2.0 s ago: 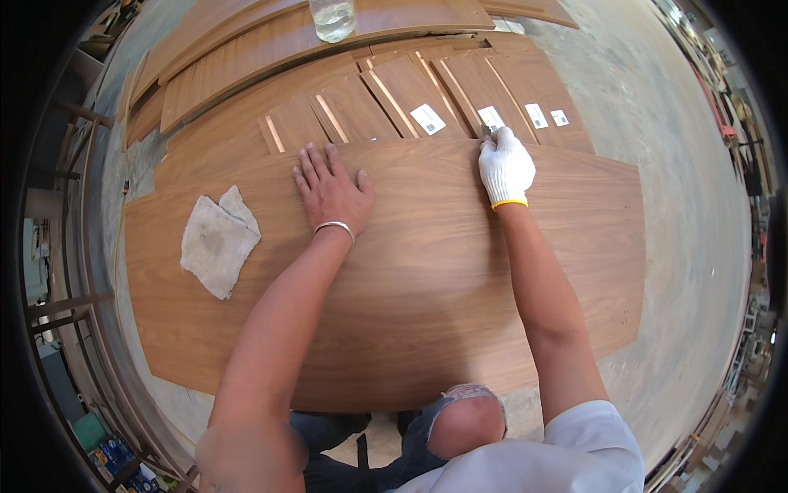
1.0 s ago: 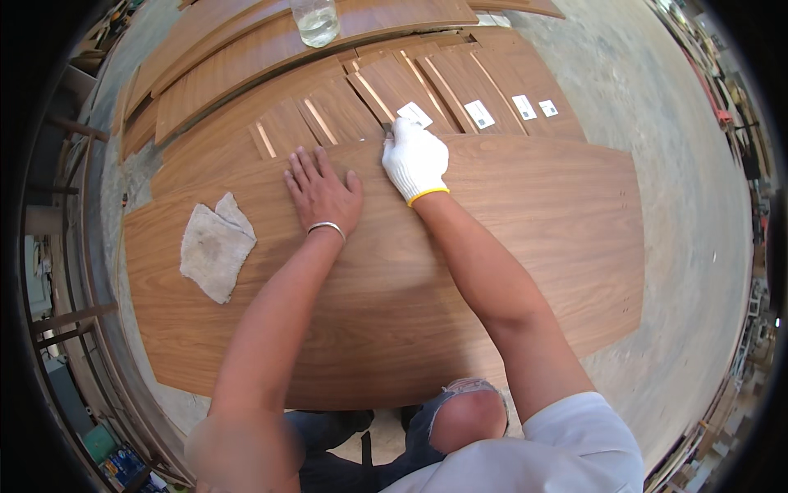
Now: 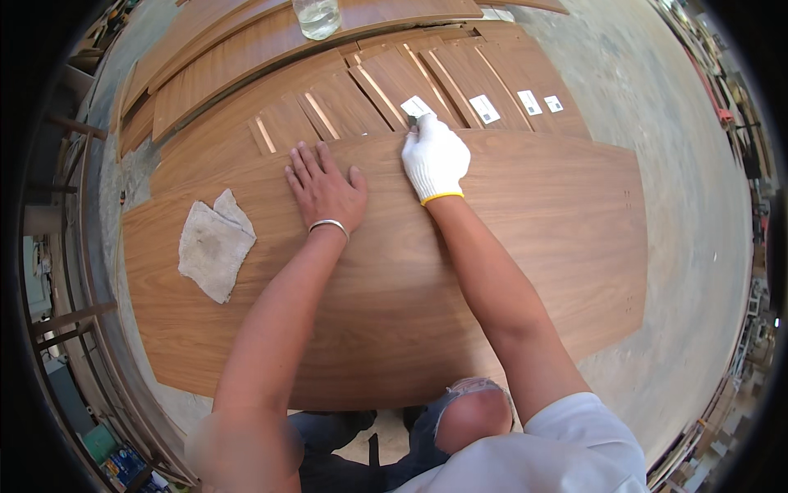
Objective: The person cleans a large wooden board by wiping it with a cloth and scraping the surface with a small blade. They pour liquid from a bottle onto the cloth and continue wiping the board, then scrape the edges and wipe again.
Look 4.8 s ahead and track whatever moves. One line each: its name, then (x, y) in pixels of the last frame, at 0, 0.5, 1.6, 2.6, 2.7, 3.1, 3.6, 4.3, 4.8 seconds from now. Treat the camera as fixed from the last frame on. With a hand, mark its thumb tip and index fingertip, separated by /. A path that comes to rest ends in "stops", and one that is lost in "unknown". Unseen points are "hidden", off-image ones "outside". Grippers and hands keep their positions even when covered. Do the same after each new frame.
small metal scraper blade: (412, 122) (452, 135) (612, 146) (486, 124) (514, 125) (583, 141) (482, 119) (450, 119) (496, 119)
right hand: (412, 130)/(422, 130) (455, 145)/(460, 146) (614, 146)/(616, 152) (494, 132)/(498, 132) (520, 131)/(522, 130) (584, 141)/(586, 147) (486, 125)/(491, 125) (451, 127)/(456, 127) (497, 124)/(504, 128)

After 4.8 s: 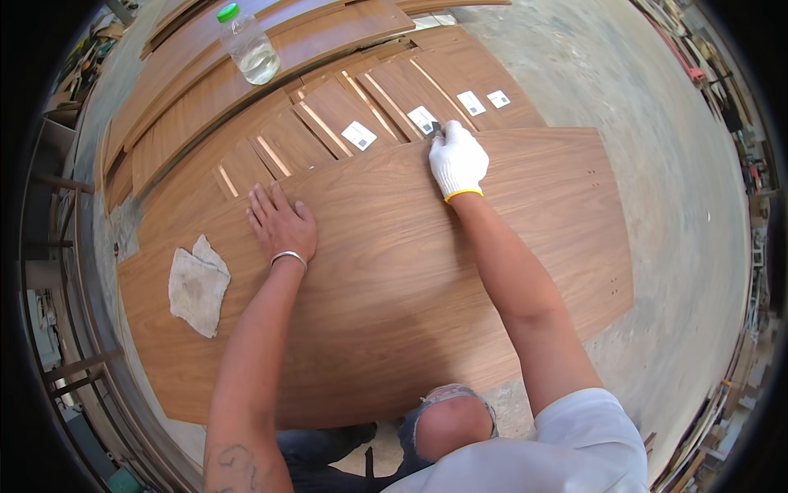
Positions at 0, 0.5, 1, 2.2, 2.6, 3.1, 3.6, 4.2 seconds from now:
small metal scraper blade: (436, 128) (386, 136) (484, 127) (335, 153) (363, 145) (466, 203) (446, 328) (320, 228)
right hand: (437, 133)/(446, 135) (387, 144)/(394, 142) (485, 130)/(491, 135) (342, 161)/(345, 157) (364, 158)/(369, 155) (467, 212)/(469, 214) (447, 335)/(448, 321) (332, 255)/(325, 244)

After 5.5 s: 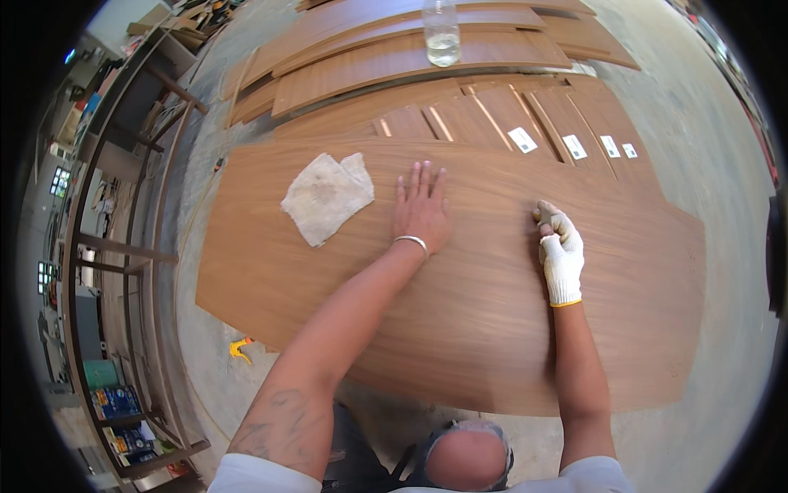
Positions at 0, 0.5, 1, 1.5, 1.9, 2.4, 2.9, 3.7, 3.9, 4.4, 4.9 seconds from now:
off-white cloth rag: (327, 196) (327, 196) (327, 196) (327, 196) (326, 204) (327, 206) (404, 117) (259, 172) (256, 197) (267, 212) (286, 201)
small metal scraper blade: (539, 213) (545, 222) (392, 320) (283, 377) (276, 368) (269, 357) (269, 357) (269, 357) (269, 357) hidden hidden
left hand: (445, 201)/(439, 168) (441, 260)/(432, 218) (441, 360)/(442, 321) (457, 385)/(463, 344) (432, 403)/(457, 388) (406, 363)/(419, 353) (393, 178)/(392, 173) (300, 183)/(284, 198) (280, 212)/(262, 209) (273, 208)/(274, 210) (298, 231)/(290, 202)
right hand: (545, 230)/(540, 218) (544, 235)/(539, 225) (342, 274)/(340, 267) (269, 377)/(263, 371) (315, 246)/(320, 204) (328, 226)/(327, 214) (466, 110)/(441, 96) (295, 180)/(290, 150) (290, 167)/(283, 168) (286, 192)/(277, 195) (312, 185)/(310, 178)

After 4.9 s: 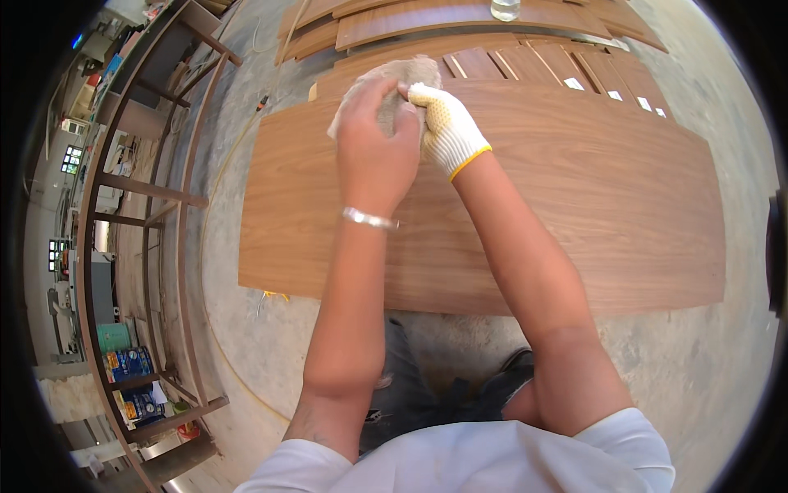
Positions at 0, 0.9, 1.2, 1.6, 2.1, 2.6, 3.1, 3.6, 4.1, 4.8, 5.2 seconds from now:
off-white cloth rag: (388, 92) (418, 138) (418, 143) (418, 146) (404, 149) (405, 124) hidden hidden hidden (601, 133) (578, 123)
left hand: (415, 108)/(404, 84) outside/(669, 409) outside/(646, 391) (353, 422)/(571, 218) (390, 90)/(470, 40) (551, 220)/(551, 207) (545, 193)/(544, 187) (526, 178)/(520, 181) (533, 193)/(529, 185) (482, 122)/(484, 116) (504, 22)/(476, 8)
right hand: (406, 89)/(399, 86) (424, 123)/(424, 115) (431, 124)/(431, 120) (432, 122)/(431, 121) (424, 120)/(424, 122) (401, 114)/(402, 111) (376, 140)/(375, 133) (358, 159)/(357, 155) (384, 151)/(381, 151) (614, 142)/(614, 131) (580, 148)/(584, 128)

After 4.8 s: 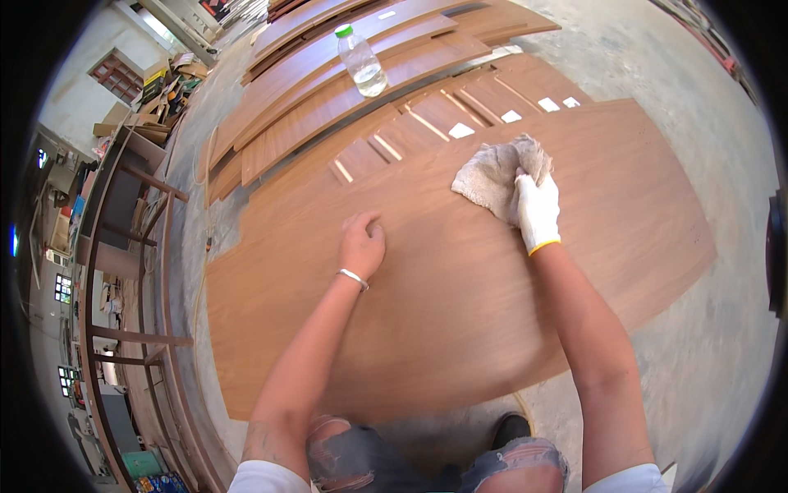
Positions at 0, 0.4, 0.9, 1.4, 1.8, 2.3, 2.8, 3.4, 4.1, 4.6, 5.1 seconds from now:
off-white cloth rag: (499, 176) (463, 188) (450, 184) (474, 183) (402, 213) (333, 220) (332, 227) (291, 248) (279, 297) (549, 147) (397, 163)
clear plastic bottle with green cap: (362, 63) (362, 63) (353, 74) (342, 173) (310, 199) (259, 282) (256, 284) (218, 301) (231, 441) (298, 474) (298, 470)
left hand: (375, 223)/(378, 214) (374, 98)/(346, 94) (356, 74)/(337, 70) (347, 171)/(330, 154) (331, 218)/(306, 188) (272, 264)/(275, 254) (263, 265)/(268, 253) (228, 283)/(231, 274) (252, 432)/(240, 436) (316, 471)/(305, 476) (305, 389)/(299, 380)
right hand: (518, 176)/(516, 162) (482, 204)/(478, 181) (468, 207)/(462, 184) (488, 187)/(487, 170) (426, 202)/(413, 193) (348, 202)/(326, 204) (343, 209)/(326, 209) (302, 225)/(285, 228) (295, 256)/(282, 261) (579, 132)/(555, 116) (404, 191)/(398, 164)

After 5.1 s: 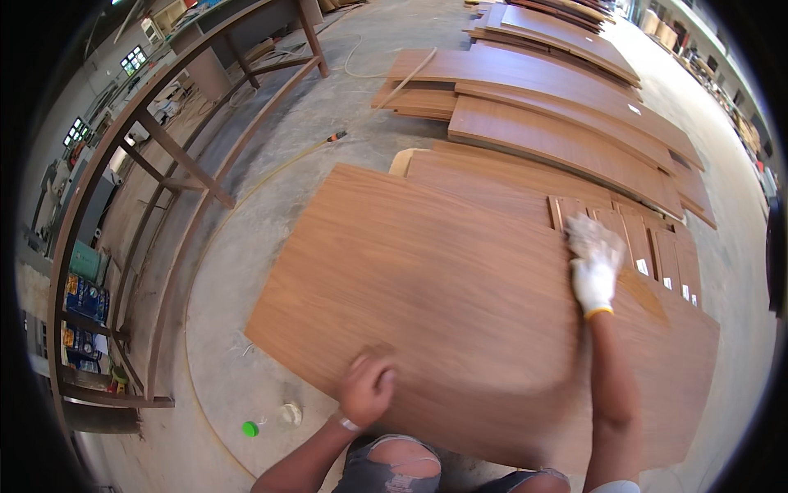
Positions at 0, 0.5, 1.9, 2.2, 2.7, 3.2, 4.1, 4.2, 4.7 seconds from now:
off-white cloth rag: (593, 240) (383, 173) (661, 265) (723, 335) (725, 339) (725, 339) (606, 240) (572, 225) (422, 199)
left hand: (391, 375)/(393, 364) (514, 359)/(522, 324) (473, 337)/(481, 300) (485, 336)/(493, 299) (483, 331)/(489, 294) (477, 332)/(480, 295) (478, 341)/(491, 302) (479, 343)/(490, 304) (494, 354)/(500, 320)
right hand: (582, 265)/(592, 240) (368, 189)/(372, 173) (657, 282)/(656, 271) (715, 329)/(720, 321) (714, 331)/(718, 324) (718, 337)/(722, 331) (594, 268)/(596, 246) (557, 249)/(558, 228) (411, 236)/(406, 218)

